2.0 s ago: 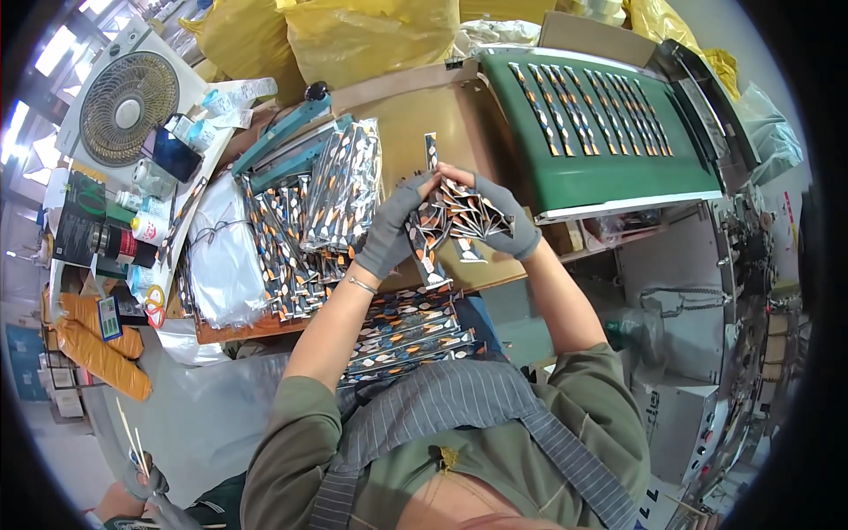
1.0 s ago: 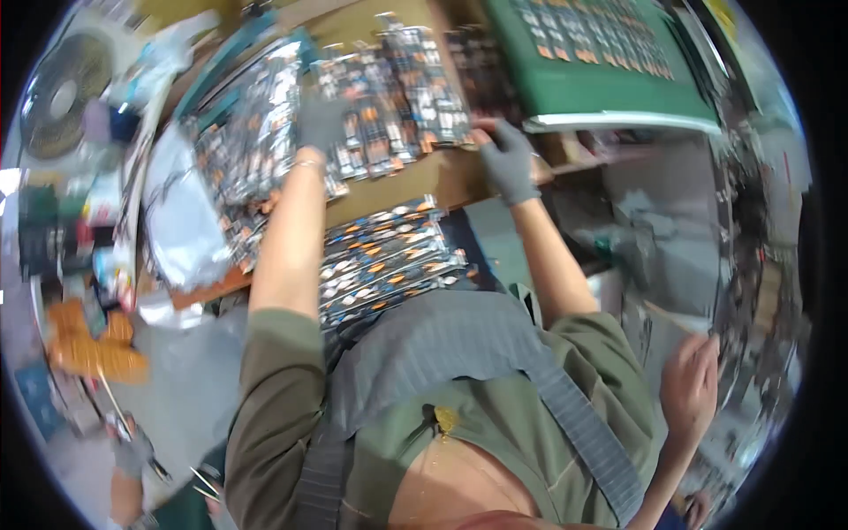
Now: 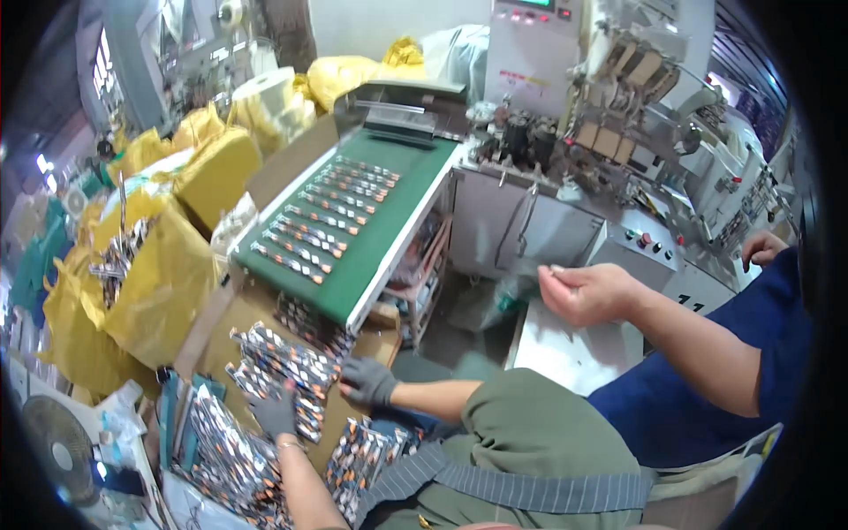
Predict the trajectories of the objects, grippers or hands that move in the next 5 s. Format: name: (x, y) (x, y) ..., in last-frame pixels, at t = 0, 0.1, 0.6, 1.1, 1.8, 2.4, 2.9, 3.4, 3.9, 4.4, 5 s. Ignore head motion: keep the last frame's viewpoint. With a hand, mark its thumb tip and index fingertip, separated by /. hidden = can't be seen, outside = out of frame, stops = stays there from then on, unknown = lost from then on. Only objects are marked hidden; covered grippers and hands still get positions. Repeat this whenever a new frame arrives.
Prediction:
bunch of patterned chopstick packets: (285, 371) (281, 373) (277, 371) (286, 363) (282, 377) (282, 385) (283, 381) (291, 370) (271, 385) (274, 390) (277, 411)
left hand: (285, 386)/(244, 395) (286, 388)/(244, 397) (259, 393)/(250, 391) (270, 380)/(260, 388) (263, 398)/(260, 400) (255, 397)/(257, 403) (253, 394)/(256, 407) (264, 394)/(255, 400) (262, 401)/(255, 404) (263, 397)/(257, 400) (250, 387)/(253, 408)
right hand: (344, 389)/(345, 380) (342, 393)/(344, 384) (337, 395)/(341, 383) (351, 375)/(353, 368) (349, 383)/(349, 375) (278, 360)/(275, 325) (297, 337)/(290, 309) (351, 388)/(352, 386) (273, 389)/(266, 380) (288, 348)/(293, 296) (257, 392)/(262, 399)

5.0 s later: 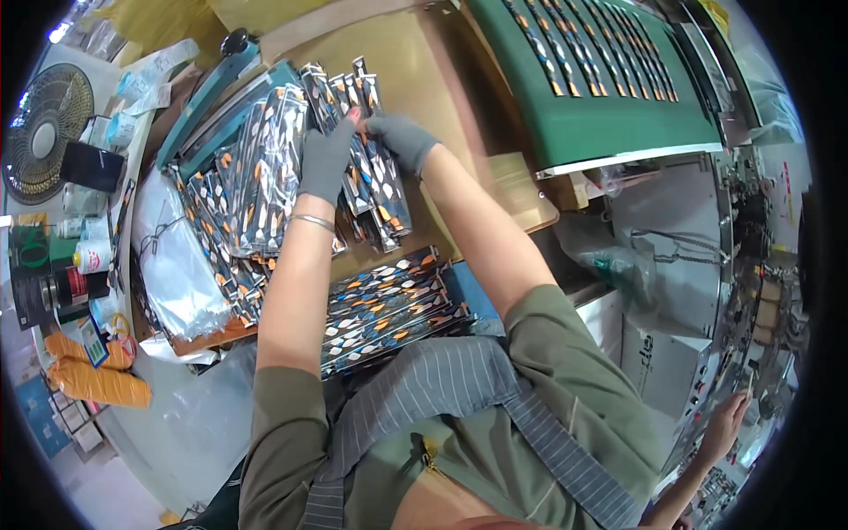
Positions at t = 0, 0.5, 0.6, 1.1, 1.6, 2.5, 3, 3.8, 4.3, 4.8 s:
bunch of patterned chopstick packets: (360, 159) (413, 135) (412, 135) (419, 137) (413, 137) (424, 137) (417, 124) (418, 140) (410, 144) (429, 141)
left hand: (356, 112)/(333, 133) (352, 127)/(336, 120) (363, 137)/(343, 128) (367, 134)/(357, 142) (339, 160)/(322, 161) (376, 171)/(348, 169) (362, 172)/(363, 177) (345, 178)/(349, 176) (365, 175)/(344, 157) (369, 170)/(369, 182)
right hand: (358, 122)/(354, 132) (469, 107)/(499, 100) (476, 119)/(503, 107) (501, 201)/(509, 181) (448, 213)/(454, 231) (403, 230)/(418, 229) (384, 160)/(408, 161) (486, 146)/(497, 128) (484, 149)/(487, 158) (424, 239)/(423, 224)

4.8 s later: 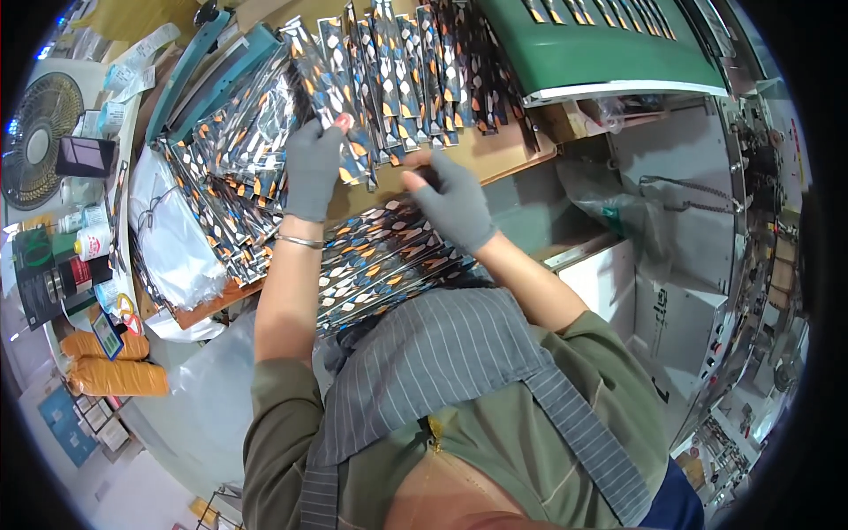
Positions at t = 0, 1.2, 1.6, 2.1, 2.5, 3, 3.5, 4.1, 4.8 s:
bunch of patterned chopstick packets: (404, 82) (394, 82) (383, 81) (385, 87) (396, 82) (396, 88) (386, 95) (405, 87) (385, 7)
small batch of patterned chopstick packets: (603, 13) (603, 13) (603, 13) (603, 13) outside outside hidden hidden hidden
left hand: (345, 117)/(348, 130) (361, 112)/(323, 97) (347, 103)/(316, 97) (334, 108)/(318, 100) (362, 114)/(318, 99) (357, 88)/(324, 91) (356, 44)/(376, 59) (403, 135)/(359, 62) (406, 62)/(385, 26)
right hand: (406, 179)/(406, 165) (442, 85)/(451, 77) (447, 61)/(453, 61) (449, 20)/outside (636, 10)/(671, 23) (440, 61)/(460, 13) (369, 65)/(383, 72) (387, 148)/(379, 66) (395, 38)/(389, 7)

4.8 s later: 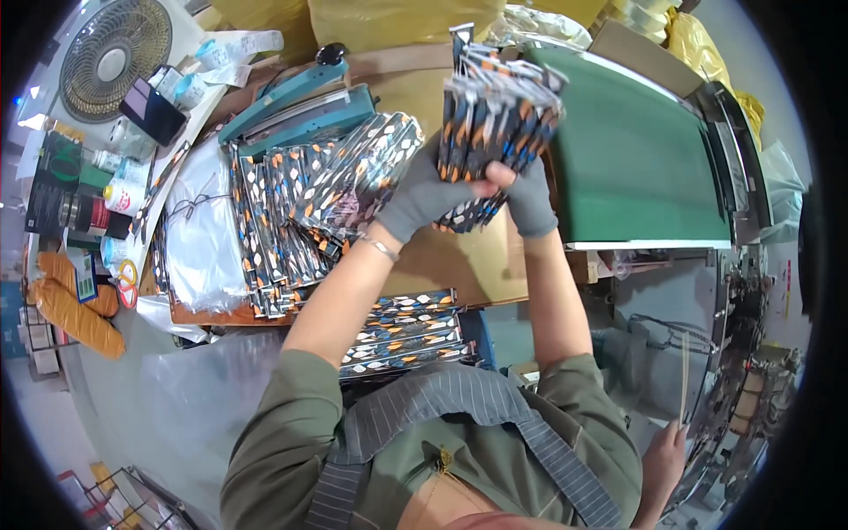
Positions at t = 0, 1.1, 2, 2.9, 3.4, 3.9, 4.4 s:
bunch of patterned chopstick packets: (490, 132) (435, 202) (445, 188) (489, 223) (471, 217) (467, 217) (454, 191)
left hand: (489, 190)/(481, 146) (436, 217)/(444, 188) (435, 196)/(438, 171) (495, 175)/(498, 184) (471, 169)/(477, 180) (460, 171)/(474, 181) (427, 186)/(415, 187)
right hand: (490, 166)/(491, 131) (444, 242)/(461, 189) (449, 209)/(446, 180) (500, 168)/(475, 171) (486, 163)/(467, 173) (484, 167)/(467, 175) (504, 144)/(535, 141)

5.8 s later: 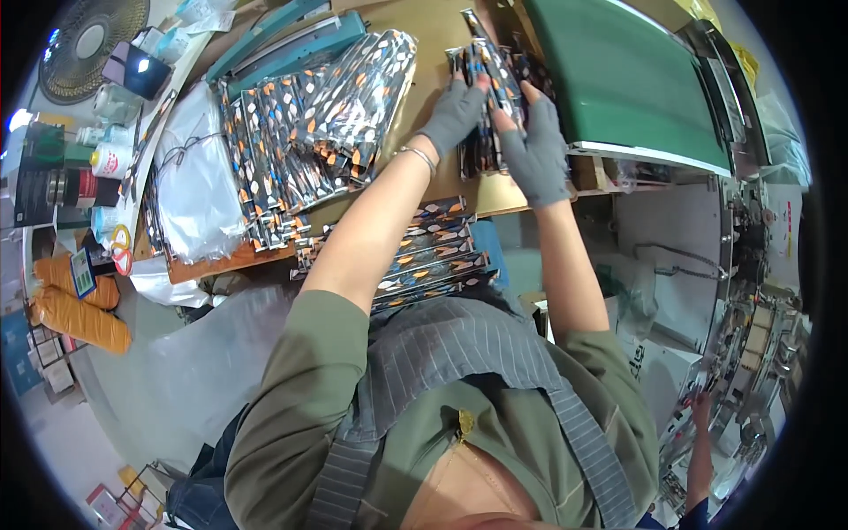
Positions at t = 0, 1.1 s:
bunch of patterned chopstick packets: (497, 106) (474, 137)
stack of patterned chopstick packets: (424, 252) (374, 264)
left hand: (488, 79)/(465, 76) (388, 277)/(391, 270)
right hand: (504, 116)/(529, 87) (367, 277)/(377, 252)

